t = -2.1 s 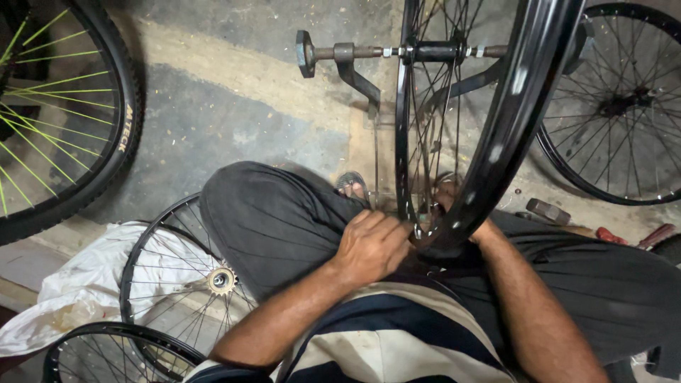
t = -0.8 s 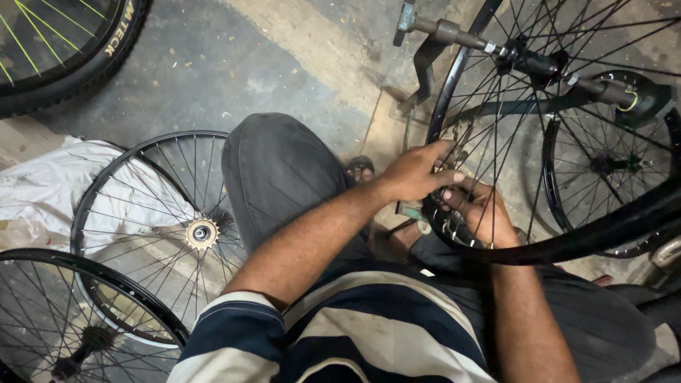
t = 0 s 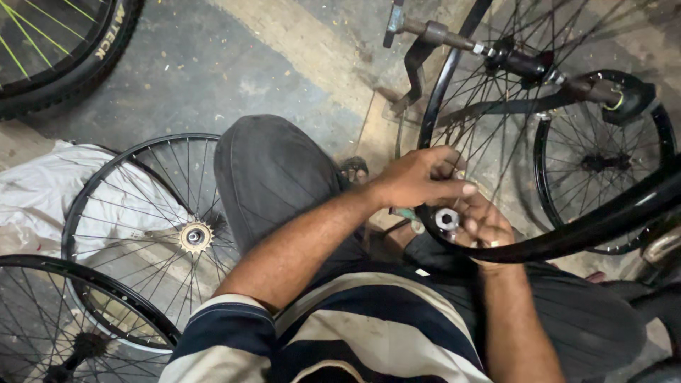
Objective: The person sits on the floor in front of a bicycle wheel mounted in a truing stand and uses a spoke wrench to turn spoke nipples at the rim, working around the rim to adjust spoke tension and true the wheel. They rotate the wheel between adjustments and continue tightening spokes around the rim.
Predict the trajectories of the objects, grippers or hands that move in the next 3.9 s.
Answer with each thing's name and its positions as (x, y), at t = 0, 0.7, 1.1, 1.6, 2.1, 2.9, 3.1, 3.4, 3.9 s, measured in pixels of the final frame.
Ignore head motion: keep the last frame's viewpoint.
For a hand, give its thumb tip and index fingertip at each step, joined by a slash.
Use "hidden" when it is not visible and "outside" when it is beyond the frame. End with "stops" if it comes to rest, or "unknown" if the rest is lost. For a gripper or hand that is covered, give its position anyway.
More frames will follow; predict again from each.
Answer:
black bicycle wheel without tire: (521, 64) (520, 64) (520, 63) (519, 65) (519, 65) (521, 67) (522, 66) (525, 65) (551, 57)
round silver spoke wrench: (447, 219) (441, 202) (438, 206) (441, 209) (441, 201) (430, 198) (432, 201) (440, 205) (454, 207)
left hand: (468, 190)/(462, 170) (447, 171)/(452, 161) (443, 173)/(451, 162) (432, 219)/(443, 199) (446, 212)/(443, 185) (437, 205)/(435, 187) (436, 214)/(434, 191) (441, 216)/(440, 201) (464, 221)/(471, 209)
right hand: (466, 227)/(451, 192) (447, 202)/(443, 193) (442, 210)/(441, 196) (448, 220)/(457, 209) (430, 234)/(443, 229) (453, 251)/(456, 245) (453, 251)/(458, 245) (467, 256)/(473, 249) (470, 245)/(480, 232)

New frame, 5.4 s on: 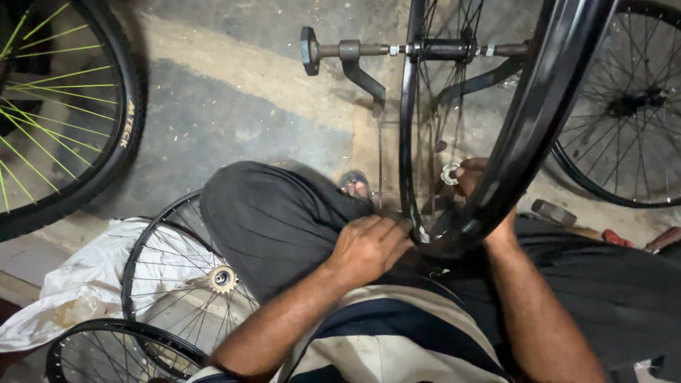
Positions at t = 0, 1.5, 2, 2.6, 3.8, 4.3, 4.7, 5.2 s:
black bicycle wheel without tire: (452, 51) (455, 53) (444, 47) (439, 43) (424, 54) (414, 60) stops
round silver spoke wrench: (451, 173) (451, 180) (429, 181) (406, 188) (407, 231) (399, 200) (408, 217) (408, 224)
left hand: (409, 245)/(407, 223) (470, 254)/(452, 226) (401, 144)/(392, 124) (401, 167)/(399, 153) (398, 230)/(421, 219) (402, 211)/(402, 192) (399, 226)/(413, 207) (405, 234)/(423, 214)
right hand: (461, 173)/(464, 167) (455, 175)/(461, 171) (436, 182)/(439, 168) (408, 191)/(405, 177) (431, 253)/(436, 241) (423, 253)/(426, 242) (432, 259)/(438, 247) (423, 257)/(430, 243)

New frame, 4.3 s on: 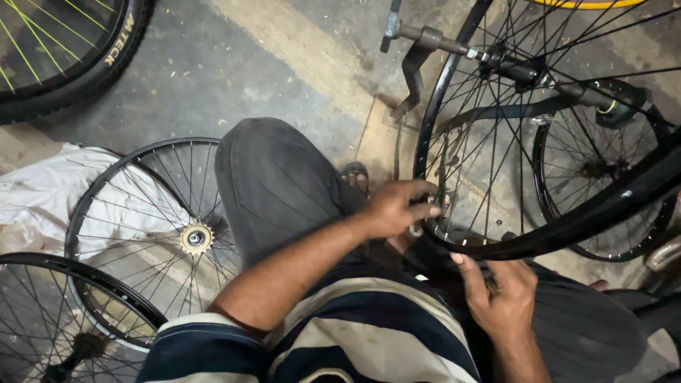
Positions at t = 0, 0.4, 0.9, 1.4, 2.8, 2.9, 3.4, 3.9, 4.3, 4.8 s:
black bicycle wheel without tire: (514, 70) (518, 70) (520, 68) (516, 72) (515, 77) (514, 78) (583, 82) (524, 76) (508, 72) (509, 72)
round silver spoke wrench: (434, 200) (444, 218) (454, 223) (453, 220) (434, 202) (434, 199) (462, 195) (475, 194) (472, 191) (469, 191)
left hand: (438, 211)/(436, 193) (438, 224)/(448, 209) (452, 232)/(468, 217) (439, 213)/(441, 196) (437, 214)/(428, 190) (435, 211)/(429, 190) (523, 255)/(518, 232) (416, 184)/(413, 169) (398, 186)/(400, 183) (402, 192)/(405, 179)
right hand: (461, 254)/(468, 244) (474, 261)/(483, 251) (471, 257)/(481, 245) (455, 225)/(455, 208) (442, 199)/(437, 195) (436, 196)/(434, 193) (478, 196)/(473, 188) (498, 192)/(485, 185) (484, 190)/(483, 184) (480, 193)/(481, 185)

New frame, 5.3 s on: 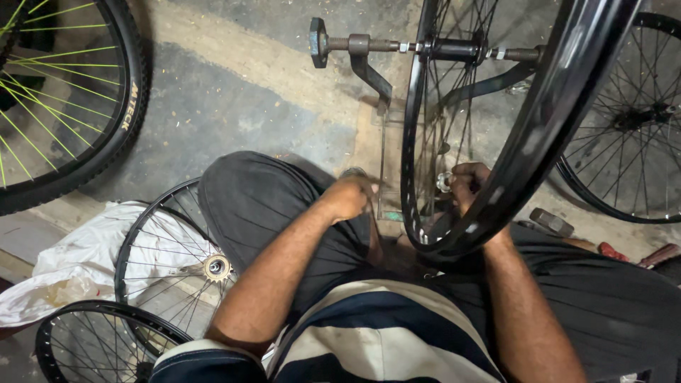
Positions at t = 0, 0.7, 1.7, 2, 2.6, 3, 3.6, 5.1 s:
black bicycle wheel without tire: (458, 51) (459, 51) (451, 49) (440, 40) (432, 40) (435, 45) (436, 53) (437, 50)
round silver spoke wrench: (445, 182) (443, 186) (425, 189) (408, 184) (395, 184) (402, 177) (400, 181) (397, 184)
left hand: (375, 197)/(379, 197) (371, 195)/(378, 186) (402, 159)/(398, 153) (397, 153)/(402, 153) (395, 161)/(392, 150) (395, 166)/(390, 143) (399, 173)/(397, 147) (399, 169)/(397, 146)
right hand: (457, 175)/(455, 172) (454, 181)/(455, 176) (436, 195)/(433, 179) (411, 187)/(411, 174) (391, 193)/(391, 181) (395, 192)/(397, 180) (391, 184)/(392, 177) (396, 188)/(394, 177)

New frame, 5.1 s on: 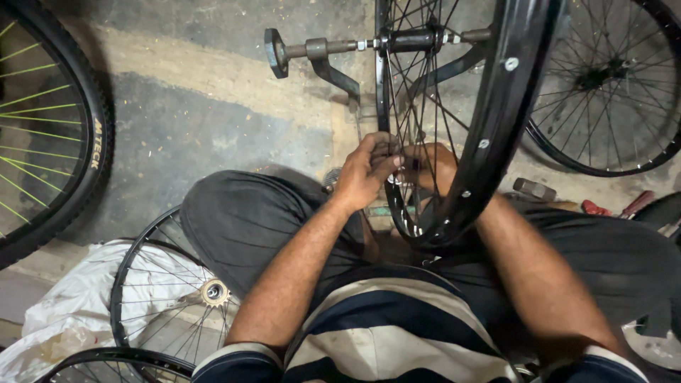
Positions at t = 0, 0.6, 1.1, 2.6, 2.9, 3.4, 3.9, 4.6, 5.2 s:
black bicycle wheel without tire: (417, 40) (416, 40) (423, 31) (414, 43) (414, 42) (414, 42) (420, 38) (419, 41) (434, 47)
round silver spoke wrench: (398, 176) (397, 178) (407, 171) (398, 184) (399, 181) (400, 183) (404, 181) (395, 180) (426, 174)
left hand: (398, 161)/(391, 139) (398, 160)/(392, 138) (397, 142)/(375, 105) (395, 144)/(373, 101) (394, 144)/(376, 99) (396, 143)/(375, 100) (407, 190)/(408, 164) (397, 188)/(390, 169) (450, 250)/(433, 233)
right hand: (397, 180)/(394, 170) (393, 183)/(386, 167) (409, 176)/(406, 158) (383, 199)/(410, 187) (394, 196)/(397, 185) (390, 188)/(402, 175) (411, 195)/(409, 172) (406, 180)/(401, 169) (441, 185)/(448, 179)

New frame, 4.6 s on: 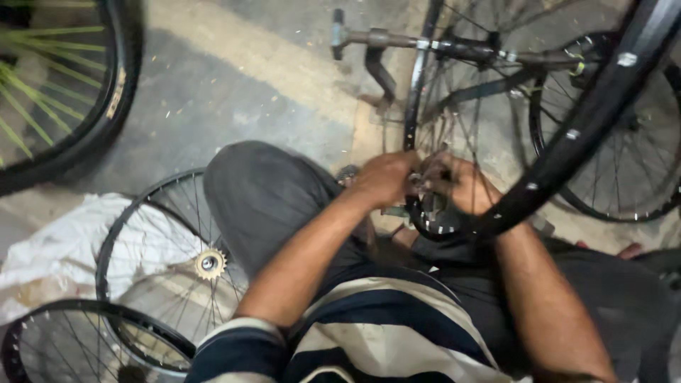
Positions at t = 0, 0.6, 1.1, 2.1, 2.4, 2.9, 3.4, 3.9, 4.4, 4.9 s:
black bicycle wheel without tire: (470, 50) (507, 47) (485, 49) (492, 47) (490, 45) (473, 37) (471, 39) (469, 41) stops
round silver spoke wrench: (418, 179) (447, 179) (470, 179) (466, 180) (455, 183) (423, 177) (419, 179) (415, 184) (421, 189) (415, 185)
left hand: (419, 186)/(416, 167) (482, 241)/(470, 222) (428, 238)/(428, 218) (439, 240)/(443, 221) (434, 239)/(434, 217) (427, 158)/(417, 127) (426, 159)/(416, 127) (425, 162)/(415, 131) (417, 163)/(419, 147) (414, 173)/(413, 162)
right hand: (429, 180)/(426, 169) (460, 192)/(467, 188) (473, 192)/(480, 180) (489, 173)/(481, 167) (463, 186)/(461, 168) (425, 183)/(428, 174) (413, 183)/(416, 177) (417, 190)/(428, 185) (429, 191)/(422, 176) (420, 195)/(415, 184)

